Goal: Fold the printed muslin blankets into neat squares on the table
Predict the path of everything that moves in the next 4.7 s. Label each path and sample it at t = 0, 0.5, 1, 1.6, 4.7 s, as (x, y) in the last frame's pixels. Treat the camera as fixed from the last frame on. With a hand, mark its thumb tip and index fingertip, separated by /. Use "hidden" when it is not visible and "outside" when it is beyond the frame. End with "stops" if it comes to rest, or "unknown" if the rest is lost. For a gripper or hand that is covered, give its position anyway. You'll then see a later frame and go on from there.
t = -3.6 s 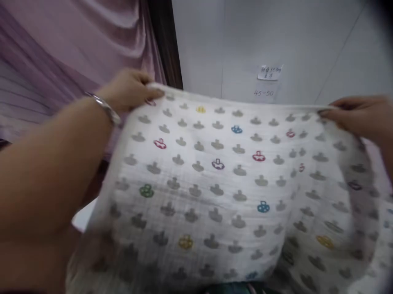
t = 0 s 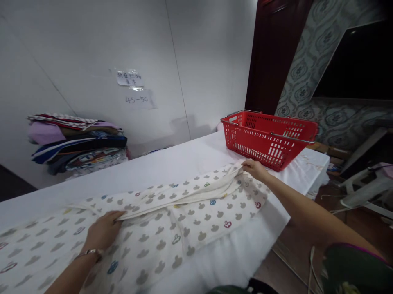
cream printed muslin blanket: (144, 229) (132, 229) (138, 217) (153, 206) (190, 191)
right hand: (243, 167)/(240, 167) (233, 167)/(229, 167) (241, 178)/(239, 178) (247, 165)/(246, 166) unknown

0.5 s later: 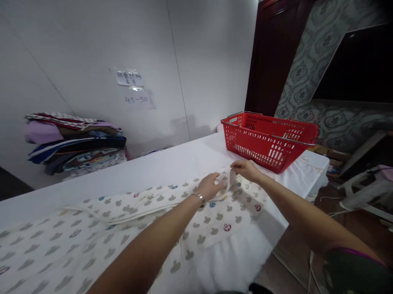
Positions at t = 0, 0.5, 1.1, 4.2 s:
cream printed muslin blanket: (129, 233) (136, 220) (151, 209) (189, 193)
left hand: (225, 184)/(221, 176) (226, 170)/(224, 176) (243, 170)/(245, 175) (90, 163)/(94, 163)
right hand: (232, 170)/(229, 169) (240, 180)/(239, 180) (247, 168)/(246, 169) unknown

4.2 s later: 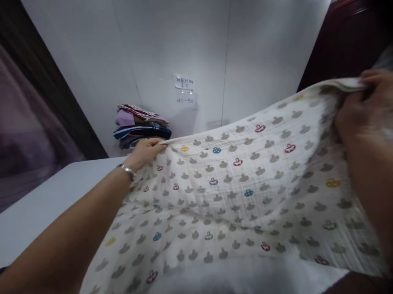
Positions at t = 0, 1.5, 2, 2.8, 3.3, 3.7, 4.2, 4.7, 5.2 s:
cream printed muslin blanket: (233, 192) (206, 204) (194, 208) (195, 204) (201, 206) (189, 209) (158, 236) (122, 254) (115, 253)
left hand: (167, 146)/(167, 146) (101, 227)/(94, 218) (88, 217)/(83, 216) (88, 210)/(82, 208) (52, 276)/(52, 262) outside outside outside outside

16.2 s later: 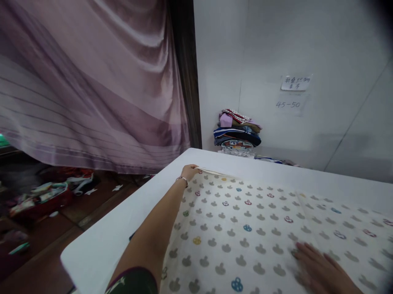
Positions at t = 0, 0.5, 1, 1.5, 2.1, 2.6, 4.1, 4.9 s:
cream printed muslin blanket: (270, 229) (244, 233) (233, 225) (233, 223) (233, 223) (234, 224) (239, 223) (240, 224)
left hand: (201, 171)/(201, 170) (202, 171)/(203, 171) (200, 169)/(200, 164) (201, 170)/(203, 166) (202, 168)/(201, 170) (201, 167)/(201, 168) (199, 165)/(202, 162) (198, 166)/(204, 163)
right hand: (301, 268)/(290, 245) (230, 174)/(228, 173) (227, 168)/(226, 170) (225, 171)/(224, 173) (224, 171)/(223, 174) (224, 171)/(223, 173) (240, 178)/(238, 180) (238, 176)/(239, 179)

